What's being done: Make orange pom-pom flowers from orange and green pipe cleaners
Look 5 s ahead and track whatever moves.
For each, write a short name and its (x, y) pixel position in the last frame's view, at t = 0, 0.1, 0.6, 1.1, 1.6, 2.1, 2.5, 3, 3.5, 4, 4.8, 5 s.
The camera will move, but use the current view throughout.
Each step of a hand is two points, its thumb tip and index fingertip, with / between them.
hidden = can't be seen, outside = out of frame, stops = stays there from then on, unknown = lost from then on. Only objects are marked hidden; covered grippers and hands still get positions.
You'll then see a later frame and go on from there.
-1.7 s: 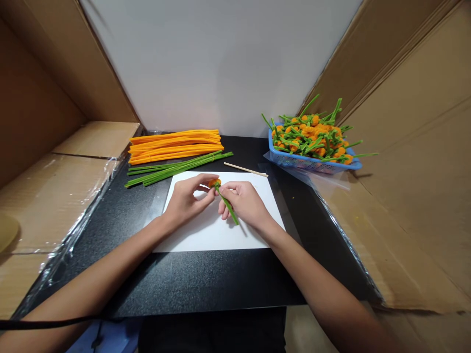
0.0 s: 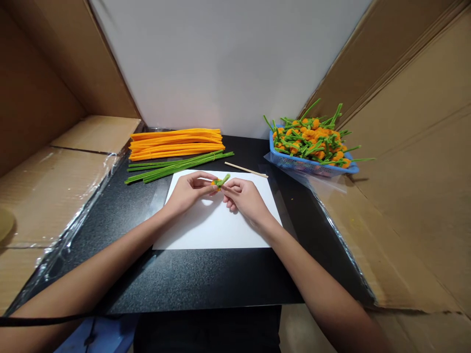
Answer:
orange pom-pom flower with green stem: (220, 182) (221, 183) (220, 180) (223, 180) (225, 177) (223, 180) (223, 180) (222, 181) (246, 163) (309, 107) hidden hidden
left hand: (222, 187)/(217, 180) (221, 187)/(216, 178) (222, 189)/(214, 180) (221, 184)/(217, 184) (223, 188)/(220, 183) (220, 185)/(219, 180) (218, 191)/(215, 183) (220, 189)/(217, 185) (192, 171)/(191, 163) (182, 170)/(187, 167) stops
right hand: (217, 186)/(223, 193) (218, 186)/(224, 191) (218, 187)/(222, 180) (220, 184)/(221, 183) (221, 182)/(221, 184) (221, 185)/(218, 185) (221, 186)/(218, 188) (219, 187)/(215, 188) (241, 167)/(238, 166) (298, 112)/(302, 113) (283, 139)/(289, 142) (282, 140)/(287, 143)

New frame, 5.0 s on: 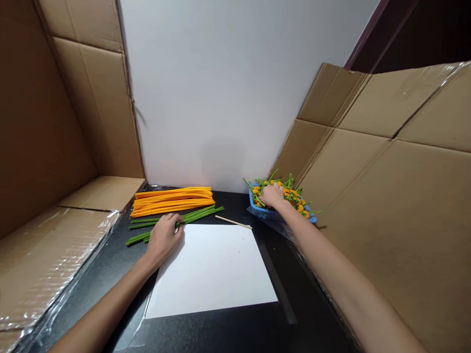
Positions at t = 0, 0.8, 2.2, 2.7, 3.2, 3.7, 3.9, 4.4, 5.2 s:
pair of orange pipe cleaners: hidden hidden (227, 198) (230, 205) (236, 186) (233, 184) (234, 185) (236, 188) (236, 191)
left hand: (180, 225)/(184, 223) (180, 212)/(181, 207) (173, 199)/(178, 191) (248, 199)/(246, 203) (230, 191)/(235, 188) (229, 190)/(231, 186) (230, 190)/(231, 186) (234, 193)/(231, 191) (237, 194)/(235, 194)
right hand: (259, 196)/(263, 198) (205, 207)/(205, 205) (252, 192)/(253, 192) (253, 182)/(244, 192) (237, 182)/(235, 179) (235, 185)/(235, 181) (236, 187)/(237, 184) (237, 191)/(239, 188) (235, 196)/(236, 193)

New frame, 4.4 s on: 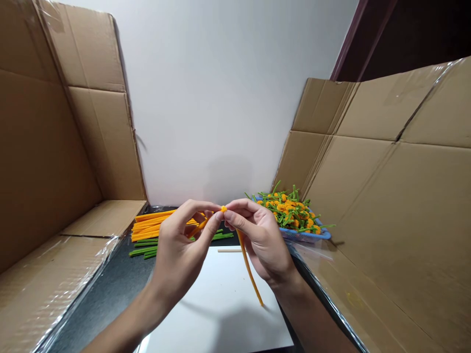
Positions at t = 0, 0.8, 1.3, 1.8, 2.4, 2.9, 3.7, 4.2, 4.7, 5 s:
pair of orange pipe cleaners: (224, 210) (224, 213) (224, 215) (224, 223) (222, 217) (226, 219) (230, 225) (230, 226) (228, 228) (228, 230)
left hand: (222, 215)/(221, 213) (224, 218)/(223, 217) (222, 219)/(223, 222) (212, 229)/(227, 225) (213, 226)/(214, 221) (218, 226)/(226, 212) (218, 234)/(233, 226) (213, 233)/(227, 227) (216, 238)/(226, 231) (217, 236)/(225, 232)
right hand: (224, 215)/(227, 209) (222, 220)/(223, 216) (226, 215)/(224, 221) (227, 219)/(226, 227) (223, 218)/(222, 218) (228, 217)/(222, 217) (231, 220)/(221, 226) (230, 222)/(227, 230) (230, 227)/(229, 234) (230, 227)/(228, 235)

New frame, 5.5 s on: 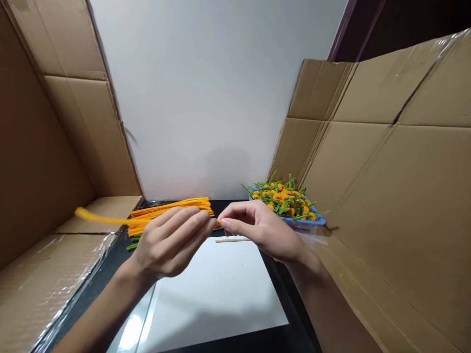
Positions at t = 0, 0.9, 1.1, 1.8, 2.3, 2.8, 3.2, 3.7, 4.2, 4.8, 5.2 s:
pair of orange pipe cleaners: (219, 223) (214, 217) (211, 211) (215, 216) (218, 218) (212, 221) (209, 216) (217, 223) (219, 224) (219, 268) (223, 263)
left hand: (206, 230)/(214, 226) (206, 214)/(210, 221) (204, 211)/(207, 214) (206, 217)/(211, 217) (203, 216)/(215, 221) (208, 221)/(206, 226) (206, 214)/(206, 220) (205, 221)/(215, 222) (200, 223)/(216, 229) (207, 271)/(218, 276) (214, 267)/(219, 266)
right hand: (217, 224)/(219, 232) (218, 224)/(218, 234) (216, 215)/(209, 221) (217, 219)/(214, 223) (225, 221)/(220, 230) (212, 231)/(216, 238) (216, 220)/(210, 222) (216, 220)/(223, 233) (215, 229)/(220, 238) (222, 275)/(226, 283) (229, 267)/(227, 268)

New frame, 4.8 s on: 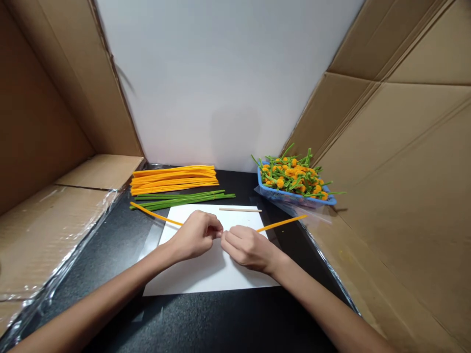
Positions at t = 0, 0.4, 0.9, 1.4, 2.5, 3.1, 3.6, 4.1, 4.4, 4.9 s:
pair of orange pipe cleaners: (222, 233) (226, 230) (225, 237) (227, 233) (256, 239) (275, 238) (276, 247) (269, 252) (271, 254) (272, 241)
wooden stick: (240, 210) (240, 210) (240, 210) (240, 210) (240, 210) (240, 204) (214, 192) (210, 189) (209, 188) (227, 205)
left hand: (210, 234)/(221, 240) (216, 232)/(221, 231) (221, 231)/(214, 240) (223, 232)/(216, 235) (205, 217)/(204, 214) (222, 204)/(221, 206) (207, 218)/(206, 209) (201, 212)/(201, 206) (198, 209)/(199, 205) (201, 228)/(210, 233)
right hand: (225, 240)/(228, 246) (232, 233)/(229, 234) (231, 240)/(229, 244) (236, 235)/(233, 237) (221, 238)/(209, 233) (227, 243)/(212, 236) (228, 231)/(217, 226) (224, 228)/(209, 221) (225, 228)/(211, 223) (220, 233)/(216, 235)

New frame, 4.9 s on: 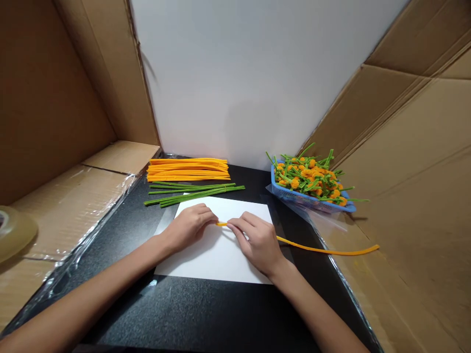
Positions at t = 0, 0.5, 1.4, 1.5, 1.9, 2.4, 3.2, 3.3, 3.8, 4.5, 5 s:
pair of orange pipe cleaners: (283, 240) (295, 256) (287, 242) (280, 238) (288, 243) (274, 240) (278, 233) (271, 227) (263, 237) (246, 229) (252, 231)
wooden stick: (240, 199) (260, 222) (263, 232) (249, 217) (248, 250) (236, 214) (235, 220) (242, 238) (239, 215) (254, 258) (234, 224)
left hand: (211, 218)/(219, 225) (225, 223)/(226, 227) (225, 224)/(225, 228) (218, 215)/(219, 218) (219, 232)/(224, 239) (212, 211)/(215, 215) (208, 211)/(216, 217) (213, 220)/(220, 229) (213, 211)/(215, 214) (220, 235)/(222, 244) (210, 216)/(213, 223)
right hand: (230, 225)/(225, 226) (236, 220)/(232, 226) (231, 229)/(227, 236) (227, 231)/(222, 236) (235, 233)/(235, 240) (225, 236)/(224, 241) (232, 233)/(231, 237) (240, 225)/(237, 227) (220, 249)/(226, 256) (247, 223)/(248, 234) (235, 232)/(237, 237)

